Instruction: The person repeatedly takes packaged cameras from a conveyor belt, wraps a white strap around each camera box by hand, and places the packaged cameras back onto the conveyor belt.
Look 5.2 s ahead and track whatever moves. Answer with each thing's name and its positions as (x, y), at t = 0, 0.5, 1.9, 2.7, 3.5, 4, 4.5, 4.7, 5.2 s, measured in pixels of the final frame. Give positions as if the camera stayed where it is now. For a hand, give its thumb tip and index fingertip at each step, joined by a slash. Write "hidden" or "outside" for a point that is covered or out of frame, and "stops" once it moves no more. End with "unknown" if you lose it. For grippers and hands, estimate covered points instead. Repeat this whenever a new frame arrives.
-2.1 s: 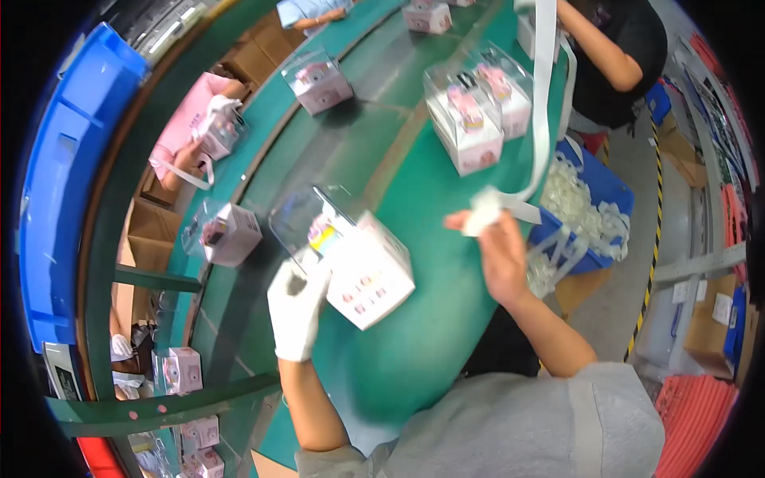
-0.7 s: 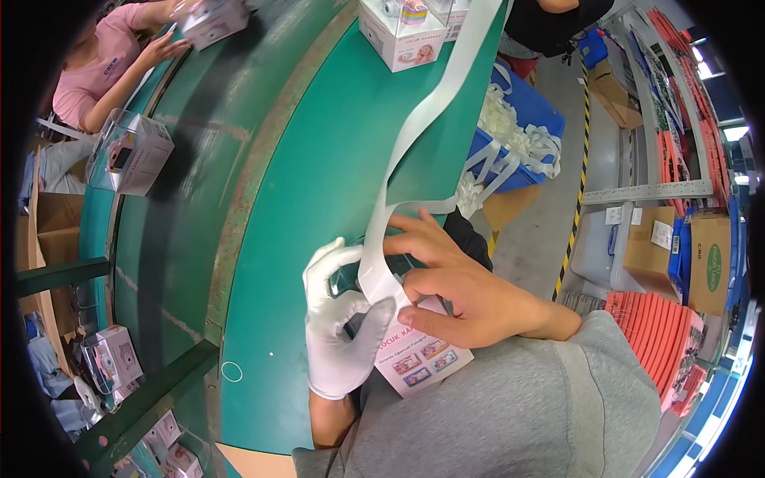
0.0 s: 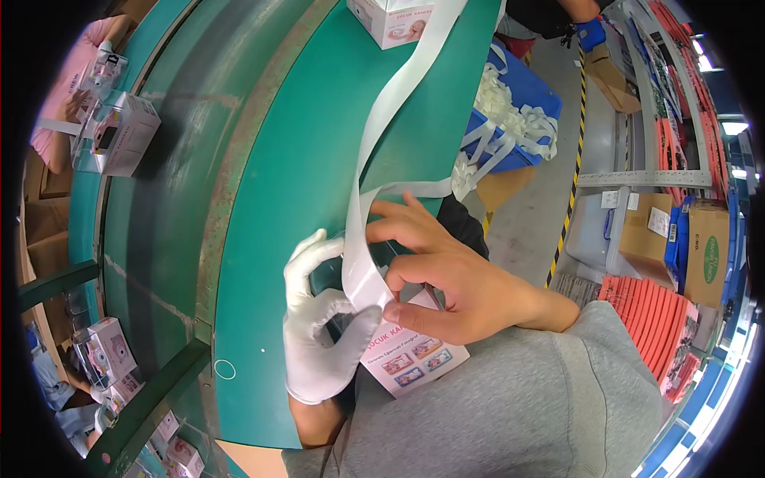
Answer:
white strip: (361, 257) (356, 288) (473, 251) (477, 90) (499, 100) (370, 288) (413, 260) (391, 328) (379, 316)
clear-topped camera box: (400, 329) (398, 347) (396, 338) (338, 100) stops
clear-topped camera box: (116, 134) (116, 134) (116, 134) (116, 134) (105, 177) (379, 365) (421, 384) (417, 392) (422, 387)
left hand: (380, 312)/(364, 315) (379, 337)/(363, 335) (397, 366)/(321, 312) (151, 119)/(118, 107) (113, 232)/(108, 222) (326, 370)/(303, 324) (400, 371)/(383, 325) (405, 365)/(394, 337) (409, 355)/(388, 357)
right hand: (394, 311)/(403, 305) (394, 333)/(407, 332) (461, 309)/(433, 285) (473, 121)/(465, 116) (498, 124)/(486, 113) (395, 318)/(368, 309) (428, 311)/(422, 298) (423, 362)/(422, 361) (413, 360)/(424, 357)

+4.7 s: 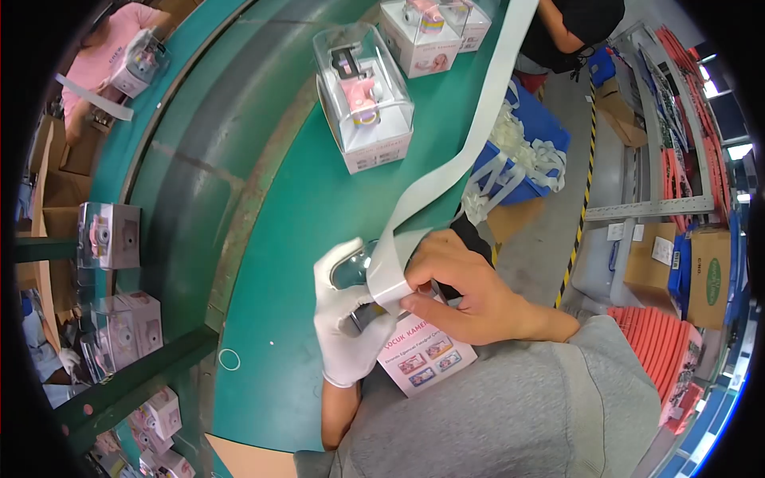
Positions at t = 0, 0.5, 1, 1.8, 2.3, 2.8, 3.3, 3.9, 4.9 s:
white strip: (388, 263) (379, 262) (377, 259) (396, 261) (429, 190) (433, 170) (486, 113) (510, 27) (512, 72)
clear-topped camera box: (365, 98) (365, 98) (365, 98) (365, 98) (365, 98) (365, 98) (365, 98) (456, 14) (461, 10)
clear-topped camera box: (406, 329) (411, 329) (408, 321) (410, 313) (407, 298) (307, 239) (311, 176) (420, 40) (438, 31)
clear-topped camera box: (418, 33) (418, 33) (418, 33) (418, 33) (418, 33) (418, 33) (418, 33) outside outside
left hand: (398, 318)/(390, 285) (403, 306)/(383, 303) (406, 301)/(387, 290) (405, 305)/(384, 253) (371, 266)/(360, 220) (361, 291)/(286, 248) (353, 222)/(330, 197) (453, 76)/(402, 47) (172, 117)/(150, 120)
right hand: (414, 300)/(413, 298) (406, 306)/(416, 303) (405, 296)/(420, 294) (418, 293)/(429, 289) (437, 234)/(426, 216) (408, 232)/(386, 195) (471, 127)/(463, 104) (501, 33)/(496, 25) (506, 85)/(499, 78)

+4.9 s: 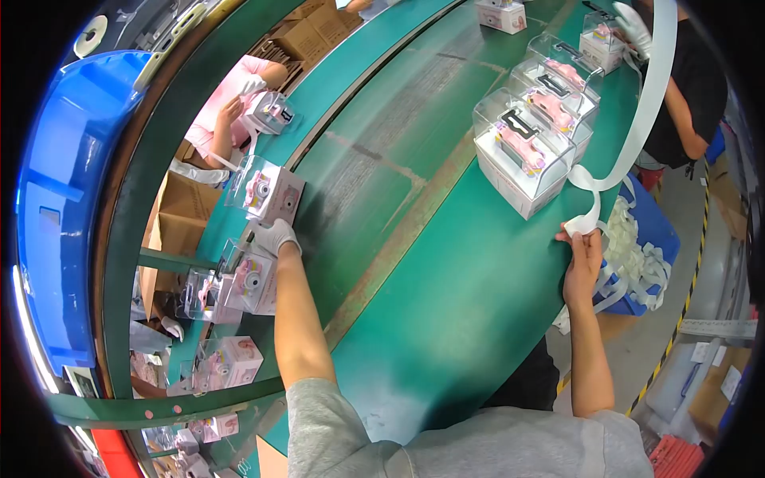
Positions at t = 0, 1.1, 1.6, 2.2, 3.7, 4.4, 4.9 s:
white strip: (588, 215) (592, 223) (592, 224) (594, 226) (520, 306) (531, 334) (513, 362)
clear-topped camera box: (265, 191) (323, 160) (365, 125) (412, 136) (444, 375) (459, 379) (441, 416)
left hand: (276, 218)/(257, 216) (288, 160)/(299, 165) (343, 121)/(344, 118) (397, 108)/(399, 101) (461, 405)/(496, 393) (480, 473)/(514, 475) (444, 438)/(421, 385)
right hand: (578, 234)/(573, 222) (581, 238)/(579, 228) (582, 240)/(581, 226) (582, 242)/(582, 228) (512, 332)/(499, 317) (519, 358)/(511, 341) (506, 384)/(498, 371)

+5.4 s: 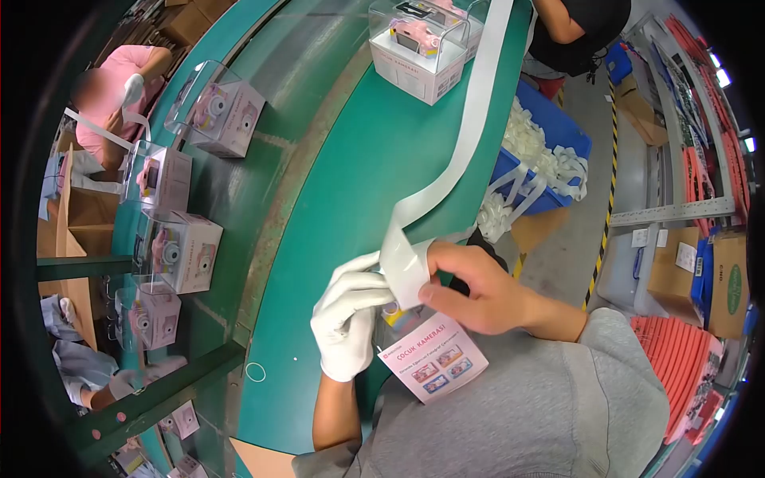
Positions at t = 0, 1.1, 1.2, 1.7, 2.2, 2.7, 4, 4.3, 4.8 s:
white strip: (402, 253) (366, 309) (366, 314) (359, 327) (355, 349) (361, 374) (433, 379) (468, 259) (515, 218)
clear-topped camera box: (424, 341) (407, 370) (408, 373) (406, 382) (404, 396) (406, 404) (394, 392) (374, 229) (387, 230)
left hand: (390, 312)/(390, 294) (387, 344)/(367, 348) (385, 347)/(366, 351) (377, 362)/(366, 359) (379, 383)/(368, 368) (397, 416)/(357, 361) (401, 436)/(350, 390) (411, 322)/(333, 307) (186, 272)/(159, 270)
right hand: (426, 289)/(428, 288) (387, 343)/(401, 342) (383, 345)/(399, 345) (381, 358)/(395, 355) (382, 379)/(392, 375) (396, 405)/(400, 401) (441, 408)/(417, 395) (462, 299)/(445, 267) (518, 246)/(507, 236)

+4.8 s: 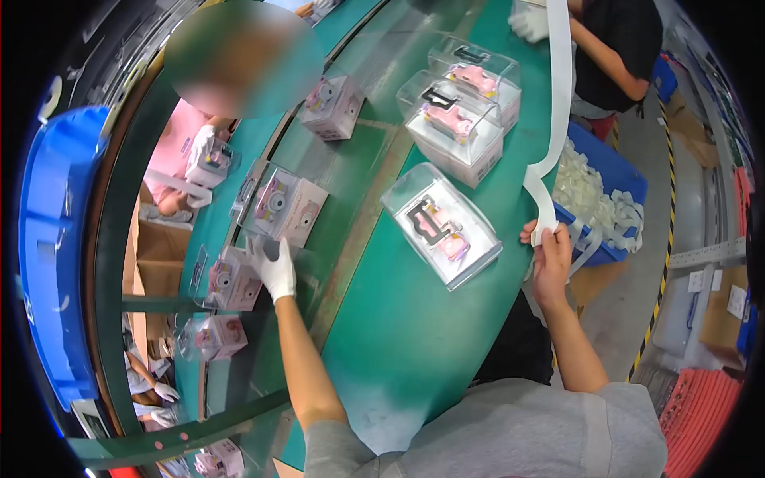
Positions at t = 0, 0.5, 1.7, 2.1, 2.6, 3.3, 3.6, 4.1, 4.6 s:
white strip: (543, 209) (563, 230) (402, 397) (382, 421) (376, 432) (364, 447) (361, 448) (370, 445) (382, 444)
clear-topped camera box: (283, 206) (281, 209) (386, 445) (381, 466) (379, 477) outside stops
left hand: (281, 242)/(257, 236) (291, 241)/(285, 244) (386, 427)/(376, 398) (388, 442)/(380, 432) (393, 456)/(378, 456) (381, 469)/(366, 469) (378, 471)/(368, 468) (386, 477)/(354, 452) (362, 467)/(342, 443)
right hand: (547, 231)/(539, 225) (561, 261)/(555, 256) (404, 419)/(410, 414) (391, 447)/(396, 446) (388, 457)/(396, 454) (383, 472)/(387, 475) (380, 472)/(382, 475) (376, 472)/(376, 474) (389, 466)/(388, 462)

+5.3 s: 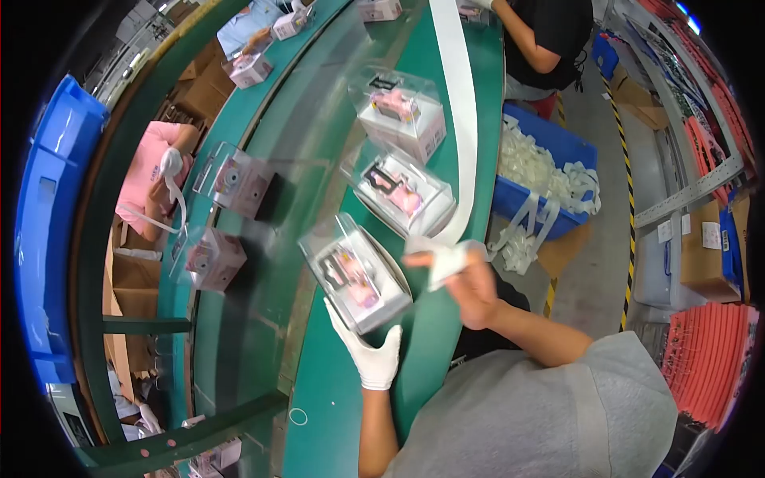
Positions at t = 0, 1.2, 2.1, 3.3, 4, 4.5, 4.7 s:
white strip: (447, 253) (491, 75) (487, 147) (380, 311) (416, 339) (408, 346) (401, 343)
clear-topped camera box: (356, 272) (424, 123) stops
clear-topped camera box: (209, 257) (209, 257) (219, 223) (438, 388) (439, 384) stops
left hand: (388, 326)/(343, 308) (423, 169)/(371, 156) (210, 232)/(205, 240) (403, 377)/(399, 352) (413, 374)/(409, 344) (429, 367)/(420, 343) (431, 364)/(419, 340)
right hand: (450, 279)/(444, 267) (485, 89)/(479, 87) (488, 163)/(482, 159) (399, 343)/(380, 337) (438, 352)/(432, 346) (437, 368)/(415, 347) (433, 364)/(415, 345)

